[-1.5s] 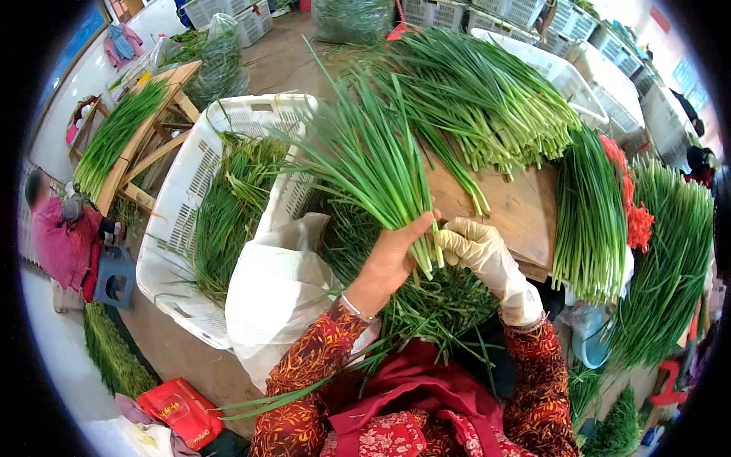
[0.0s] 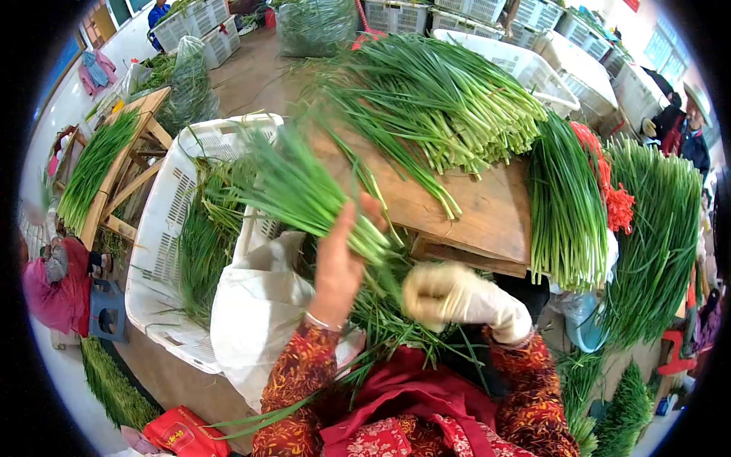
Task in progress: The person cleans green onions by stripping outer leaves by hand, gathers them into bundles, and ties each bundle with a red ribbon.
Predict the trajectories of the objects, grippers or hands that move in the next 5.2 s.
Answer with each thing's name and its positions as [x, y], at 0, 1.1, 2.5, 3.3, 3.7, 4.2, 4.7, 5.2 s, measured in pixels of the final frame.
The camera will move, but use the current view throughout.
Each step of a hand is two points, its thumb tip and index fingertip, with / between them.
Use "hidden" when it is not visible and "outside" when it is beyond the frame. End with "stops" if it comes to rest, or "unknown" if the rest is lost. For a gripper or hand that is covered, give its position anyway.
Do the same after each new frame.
handful of green onions: [311, 200] [290, 189] [300, 188] [359, 203] [366, 202] [426, 280] [620, 203] [587, 203]
left hand: [346, 205]/[360, 199] [344, 195]/[349, 186] [345, 203]/[355, 195] [392, 227]/[411, 215] [416, 236]/[411, 206] [506, 307]/[507, 289] [648, 246]/[645, 232] [599, 164]/[593, 169]
right hand: [416, 296]/[418, 292] [423, 274]/[431, 263] [430, 315]/[432, 298] [418, 264]/[414, 273] [490, 244]/[459, 225] [489, 348]/[524, 284] [600, 287]/[618, 267] [579, 254]/[589, 260]

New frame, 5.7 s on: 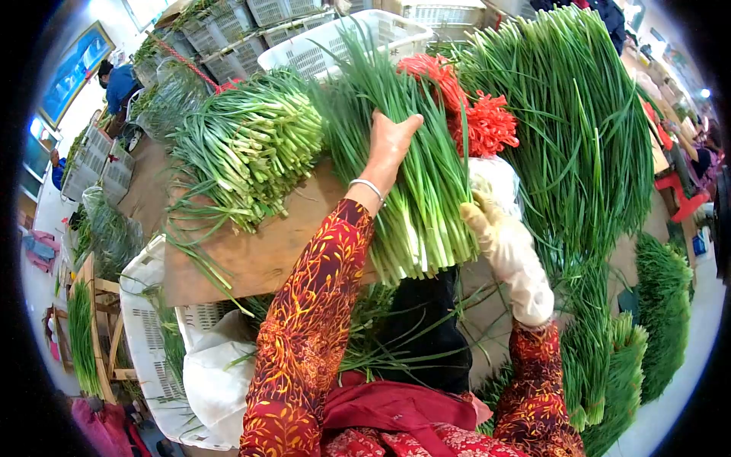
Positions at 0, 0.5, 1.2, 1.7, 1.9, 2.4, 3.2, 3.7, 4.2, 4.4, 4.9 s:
large bundle of cleaned green onions: [405, 183] [405, 183] [370, 203] [388, 205] stops
red ribbon tie: hidden hidden hidden hidden hidden hidden hidden [548, 125] [404, 379] [404, 393] [476, 317]
left hand: [421, 117]/[402, 111] [343, 180]/[314, 173] [376, 214]/[352, 191] [318, 213]/[313, 198] [304, 221]/[301, 193] [442, 164]/[440, 142] [469, 118]/[461, 110] [450, 117]/[484, 113] [391, 395]/[384, 382] [379, 413]/[375, 399] [293, 306]/[297, 262]
right hand: [459, 206]/[476, 192] [436, 200]/[448, 175] [380, 249]/[411, 196] [421, 238]/[441, 203] [456, 223]/[465, 205] [472, 130]/[465, 122] [467, 126]/[470, 118] [475, 129]/[472, 120] [402, 404]/[412, 368] [400, 398]/[411, 376] [491, 264]/[481, 254]

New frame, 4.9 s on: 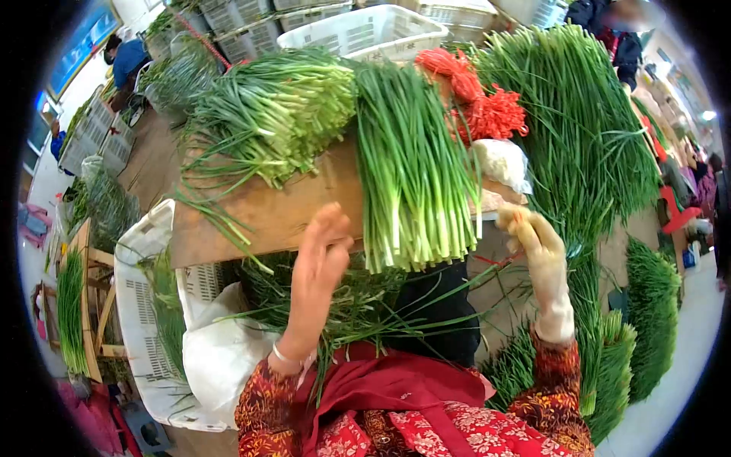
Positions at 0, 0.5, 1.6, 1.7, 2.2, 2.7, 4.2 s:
large bundle of cleaned green onions: [411, 166] [415, 167] [405, 204] [405, 204] [413, 209] [411, 210] [372, 195]
left hand: [340, 236]/[338, 202] [393, 169]/[361, 156] [351, 275]/[357, 268] [371, 275]/[377, 272] [393, 269]/[398, 269] [393, 264]/[399, 263] [366, 189]/[345, 169]
right hand: [511, 212]/[500, 206] [452, 154]/[449, 159] [478, 237]/[472, 240] [466, 250]/[458, 244] [471, 265]/[454, 251] [468, 269]/[455, 267] [371, 177]/[375, 191]

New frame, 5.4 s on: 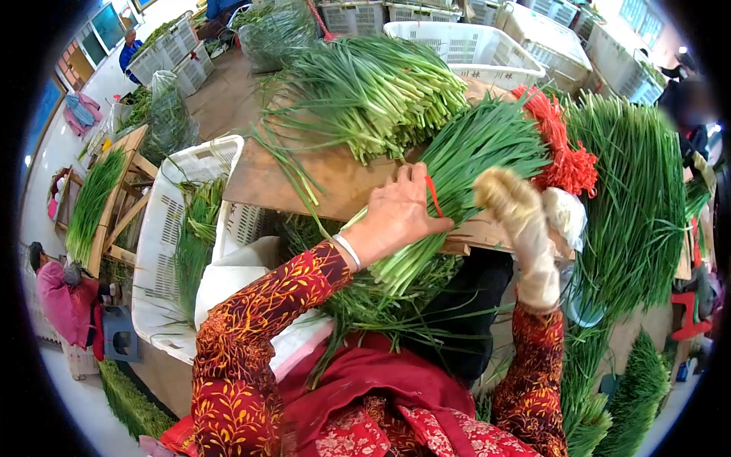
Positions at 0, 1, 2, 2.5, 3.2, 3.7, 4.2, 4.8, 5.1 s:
large bundle of cleaned green onions: [457, 183] [450, 195] [438, 201] [430, 203] [427, 203] [427, 203] [425, 203] [431, 189] [443, 192]
red ribbon tie: [434, 197] [373, 190] [413, 196] [413, 196] [407, 194] [407, 196] [408, 198] [422, 179] [428, 209]
left hand: [445, 228]/[420, 175] [450, 252]/[427, 198] [398, 197]/[402, 191] [408, 197]/[405, 191] [406, 200]/[393, 183] [408, 207]/[396, 181] [398, 203]/[405, 196] [401, 166]/[401, 158] [413, 179]/[414, 171]
right hand: [472, 197]/[470, 191] [396, 196]/[401, 191] [422, 205]/[433, 206] [421, 203]/[429, 205] [418, 202]/[425, 205] [413, 203]/[424, 205] [413, 202]/[421, 204] [425, 204]/[422, 188] [428, 206]/[427, 188]

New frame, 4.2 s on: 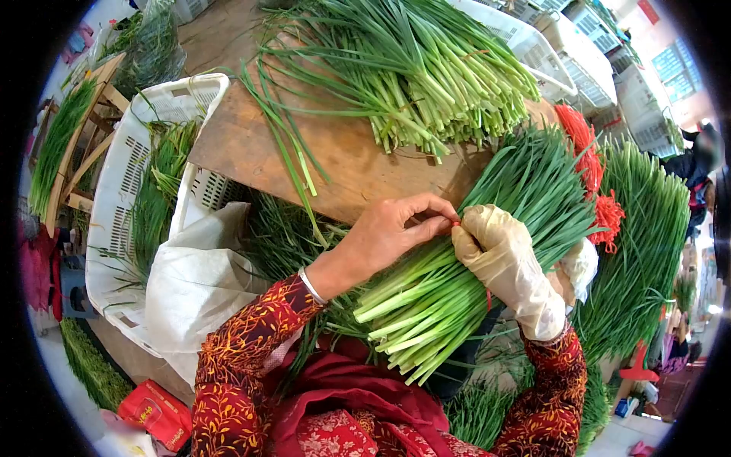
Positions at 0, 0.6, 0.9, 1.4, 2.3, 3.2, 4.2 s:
large bundle of cleaned green onions: [480, 240] [501, 233] [515, 243] [502, 239] [487, 282] [646, 270] [611, 209]
red ribbon tie: [456, 223] [483, 208] [478, 244] [475, 240] [560, 251] stops
left hand: [442, 226]/[450, 217] [477, 194]/[483, 186] [490, 220]/[498, 212] [476, 286]/[477, 188] [440, 323]/[444, 305] [587, 359]/[612, 229] [524, 254]/[533, 176]
right hand: [461, 229]/[470, 235] [487, 250]/[486, 223] [489, 251]/[492, 226] [496, 257]/[502, 244] [498, 345]/[467, 314] [575, 353]/[594, 284] [552, 272]/[550, 243]

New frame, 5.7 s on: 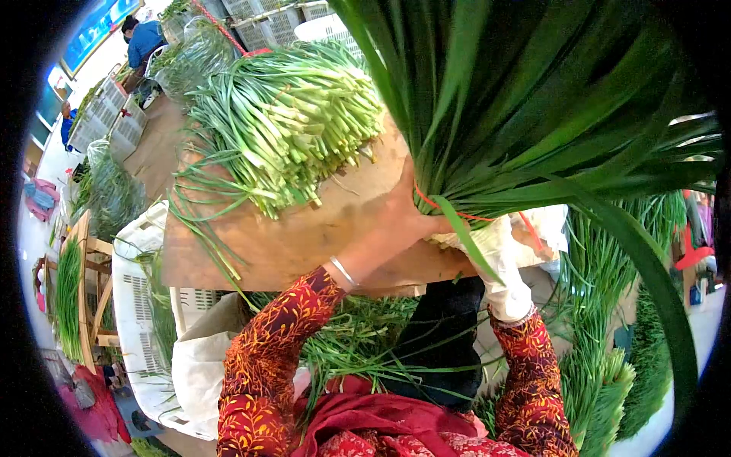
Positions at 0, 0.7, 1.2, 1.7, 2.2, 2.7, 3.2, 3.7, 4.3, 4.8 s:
large bundle of cleaned green onions: [503, 131] [498, 137] [468, 141] [481, 96] [534, 95] [267, 237] [292, 290] [252, 266] [298, 254] [287, 263]
red ribbon tie: [463, 215] [463, 215] [463, 215] [463, 215] [463, 215] [463, 215] [463, 215] [381, 235] [422, 255] [365, 270]
left hand: [466, 226]/[425, 148] [453, 229]/[429, 159] [446, 236]/[423, 194] [514, 203]/[459, 71] [624, 110]/outside [90, 277]/[90, 247] unknown
right hand: [443, 226]/[454, 190] [453, 247]/[456, 203] [479, 256]/[481, 223] [519, 202]/[527, 118] [578, 82]/[582, 42] [244, 271]/[237, 242] [341, 377]/[322, 338] [372, 256]/[368, 251] [392, 283]/[396, 266] [381, 297]/[373, 288]

